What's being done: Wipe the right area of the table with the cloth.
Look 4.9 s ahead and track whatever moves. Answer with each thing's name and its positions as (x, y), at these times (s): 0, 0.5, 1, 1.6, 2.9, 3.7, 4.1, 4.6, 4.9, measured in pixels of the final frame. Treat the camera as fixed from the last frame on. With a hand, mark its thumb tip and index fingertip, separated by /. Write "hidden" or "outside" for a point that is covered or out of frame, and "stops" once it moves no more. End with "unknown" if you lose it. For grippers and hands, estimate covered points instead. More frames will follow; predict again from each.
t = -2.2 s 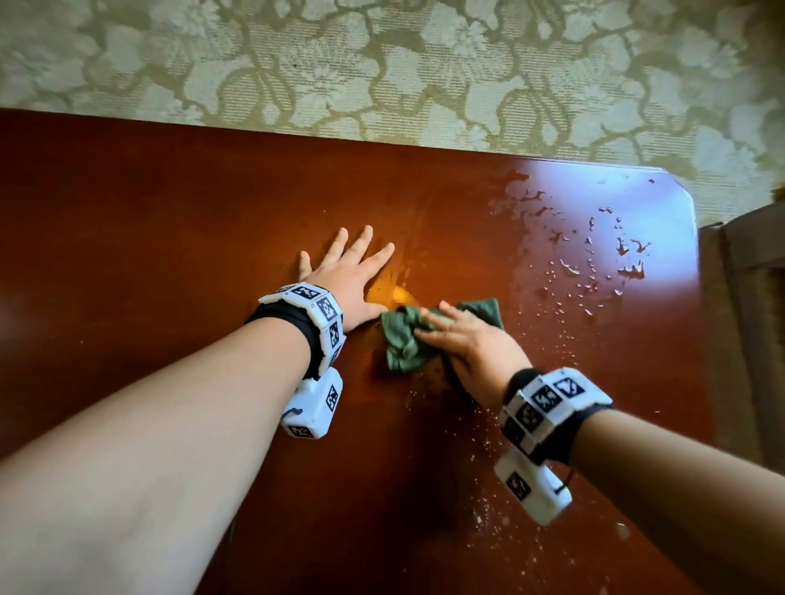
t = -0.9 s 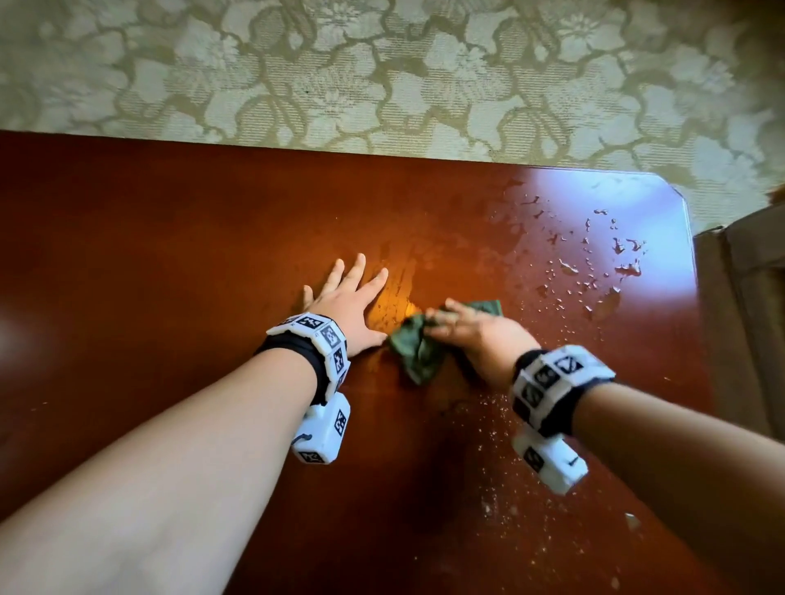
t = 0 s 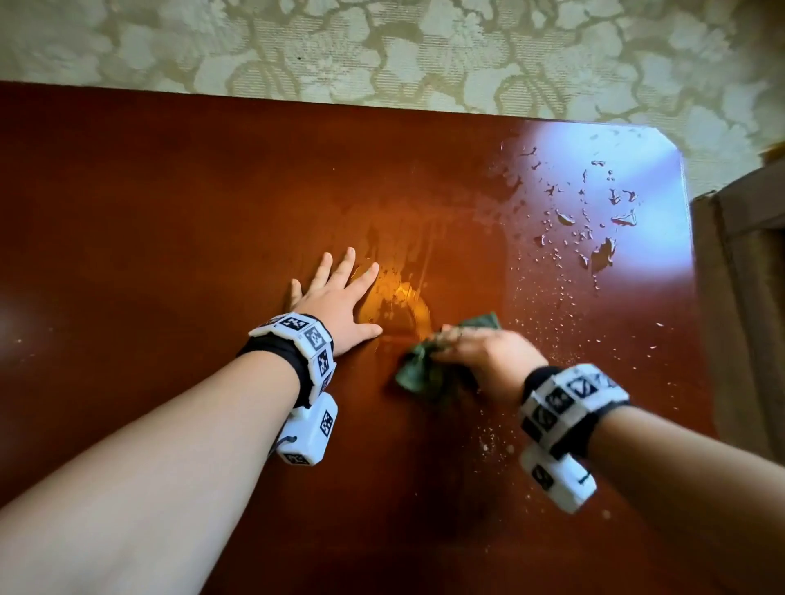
green cloth: (442, 356) (432, 290) (421, 387) (408, 422) (407, 410) (408, 531) (427, 418) outside (391, 464)
left hand: (382, 325)/(376, 262) (379, 330)/(374, 270) (358, 397)/(358, 328) (355, 404)/(356, 337) (349, 476)/(346, 401) (348, 473)/(354, 407) (350, 481)/(354, 413) (341, 524)/(353, 454) (309, 547)/(305, 470)
right hand: (462, 360)/(431, 356) (448, 315)/(416, 283) (455, 370)/(416, 362) (437, 448)/(395, 427) (443, 415)/(399, 401) (448, 534)/(399, 534) (453, 448)/(422, 409) outside (414, 486)/(384, 446)

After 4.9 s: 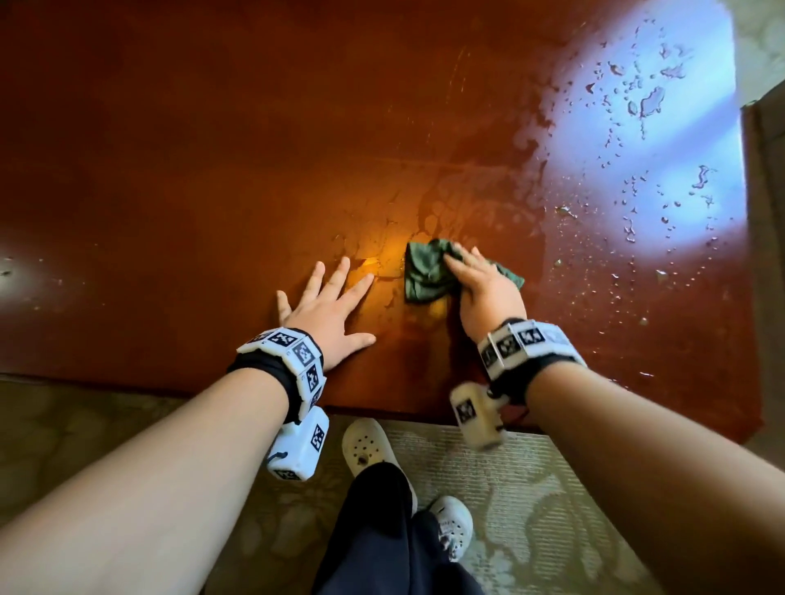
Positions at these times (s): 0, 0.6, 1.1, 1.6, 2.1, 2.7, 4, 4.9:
green cloth: (449, 270) (408, 394) (485, 309) (493, 422) (488, 269) (508, 146) (583, 84) (584, 129)
left hand: (374, 334)/(372, 273) (341, 335)/(345, 286) (421, 334)/(421, 287) (437, 331)/(447, 288) (442, 251)/(450, 214) (471, 162)/(470, 122) (542, 89)/(539, 34) (542, 105)/(537, 55)
right hand: (470, 287)/(443, 256) (433, 402)/(400, 403) (519, 311)/(478, 297) (531, 437)/(480, 426) (525, 270)/(480, 259) (535, 143)/(500, 135) (616, 91)/(572, 83) (624, 130)/(574, 135)

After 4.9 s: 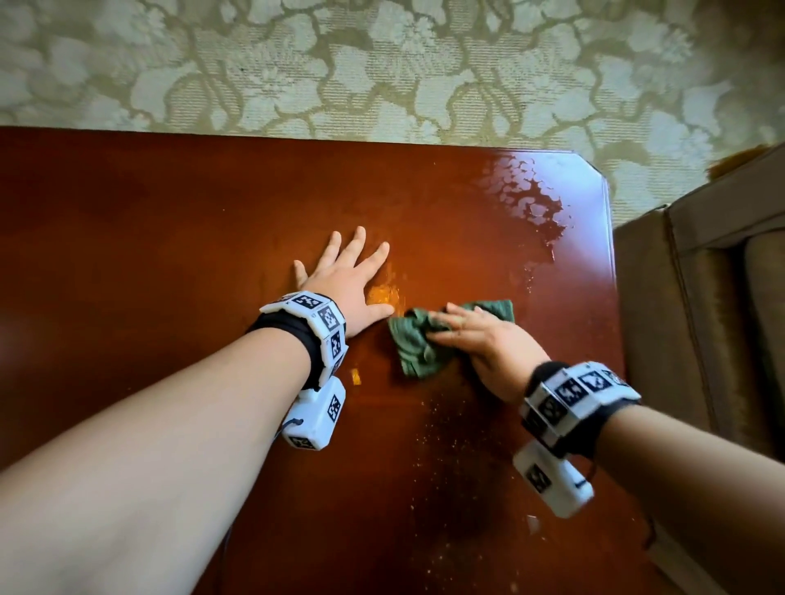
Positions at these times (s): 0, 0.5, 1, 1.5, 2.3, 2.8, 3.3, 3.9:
green cloth: (439, 336) (463, 183) (433, 215) (460, 216) (445, 367) (449, 364) (449, 379) (419, 488)
left hand: (393, 304)/(387, 241) (395, 304)/(387, 237) (395, 304)/(387, 237) (393, 304)/(386, 237) (378, 356)/(378, 297) (382, 367)/(377, 304) (383, 436)/(372, 357) (368, 466)/(371, 388)
right hand: (480, 344)/(431, 339) (478, 206)/(473, 160) (464, 229)/(418, 204) (494, 226)/(471, 200) (478, 363)/(438, 360) (482, 393)/(439, 361) (493, 376)/(456, 354) (455, 513)/(407, 494)

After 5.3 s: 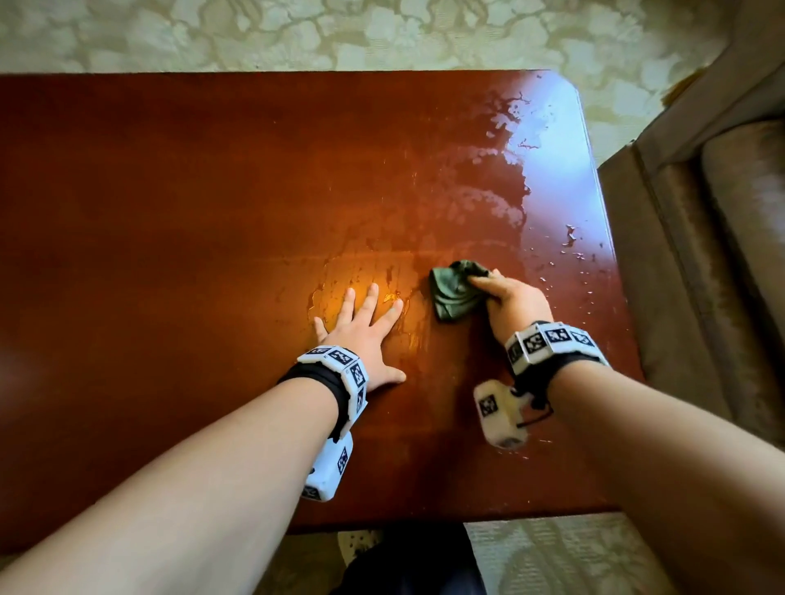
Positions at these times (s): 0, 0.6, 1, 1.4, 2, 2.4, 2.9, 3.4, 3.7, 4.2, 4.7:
green cloth: (466, 290) (446, 409) (464, 298) (446, 441) (425, 329) (424, 483) (463, 338) (469, 473) (489, 517) (484, 374) (486, 332)
left hand: (408, 375)/(400, 299) (409, 374)/(400, 298) (408, 375)/(398, 299) (395, 383)/(392, 328) (356, 405)/(349, 355) (340, 402)/(343, 355) (407, 410)/(401, 357) (408, 418)/(404, 369) (412, 423)/(419, 375) (445, 400)/(443, 349) (456, 352)/(443, 293)
right hand: (495, 297)/(474, 278) (480, 413)/(441, 413) (494, 305)/(470, 283) (488, 454)/(440, 441) (445, 351)/(419, 320) (459, 479)/(416, 492) (500, 340)/(465, 325) (503, 498)/(459, 472) (526, 513)/(480, 527) (521, 371)/(479, 364) (519, 324)/(479, 318)

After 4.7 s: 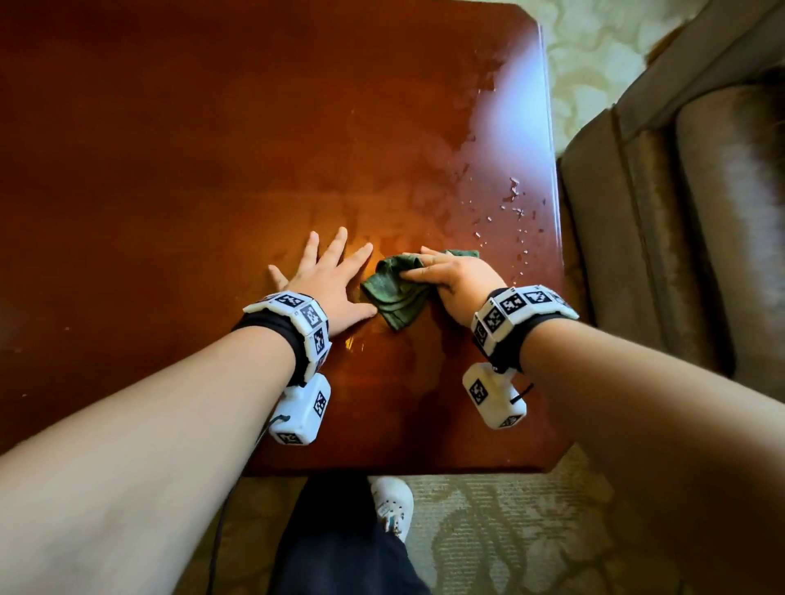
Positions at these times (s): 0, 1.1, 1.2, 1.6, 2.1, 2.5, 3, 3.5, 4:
green cloth: (410, 286) (513, 31) (512, 21) (461, 36) (487, 11) (459, 74) (488, 92) (495, 101) (493, 215)
left hand: (378, 305)/(370, 242) (447, 112)/(443, 52) (447, 112)/(443, 52) (444, 105)/(420, 40) (429, 116)/(423, 54) (426, 117)/(419, 57) (438, 140)/(432, 75) (436, 139)/(435, 80) (443, 193)/(439, 140)
right hand: (444, 279)/(404, 271) (529, 55)/(521, 27) (528, 42)/(525, 15) (478, 57)/(452, 38) (516, 11)/outside (480, 89)/(447, 79) (523, 88)/(489, 83) (520, 116)/(490, 101) (525, 208)/(488, 217)

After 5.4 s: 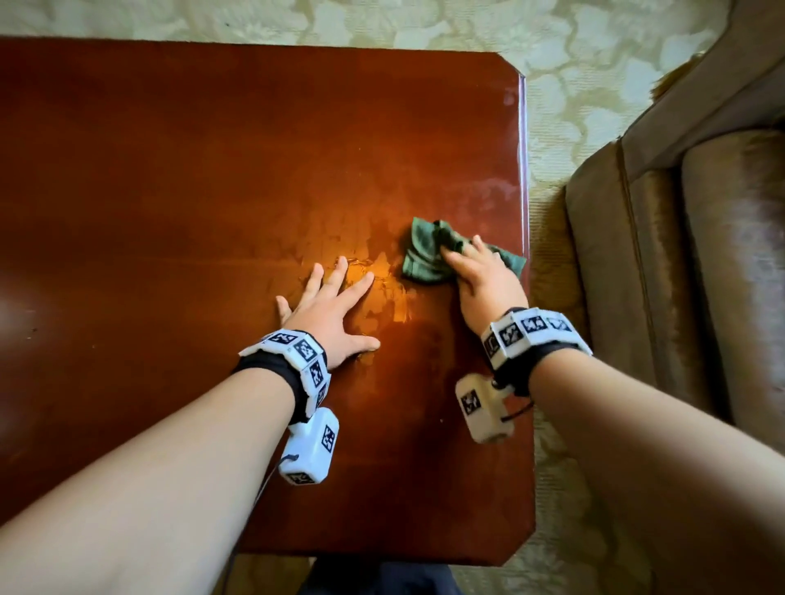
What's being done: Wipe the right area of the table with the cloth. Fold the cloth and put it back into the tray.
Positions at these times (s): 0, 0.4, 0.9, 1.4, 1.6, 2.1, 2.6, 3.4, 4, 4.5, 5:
green cloth: (451, 253) (424, 419) (462, 296) (444, 470) (443, 461) (413, 384) (462, 403) (443, 494) (255, 494) (254, 577) (140, 429)
left hand: (380, 339)/(370, 270) (378, 339)/(371, 271) (397, 370)/(386, 297) (401, 403)/(390, 322) (396, 416)/(389, 337) (352, 396)/(355, 342) (383, 453)/(380, 380) (348, 484)/(359, 424) (214, 494)/(224, 429) (192, 504)/(206, 451) (76, 439)/(99, 388)
right hand: (467, 278)/(441, 253) (456, 423)/(416, 427) (497, 303)/(457, 286) (477, 499)/(436, 479) (476, 469)/(436, 458) (443, 401)/(404, 375) (503, 407)/(455, 394) (432, 542)/(445, 483) (276, 540)/(242, 497) (309, 544)/(259, 549) (181, 410)/(108, 424)

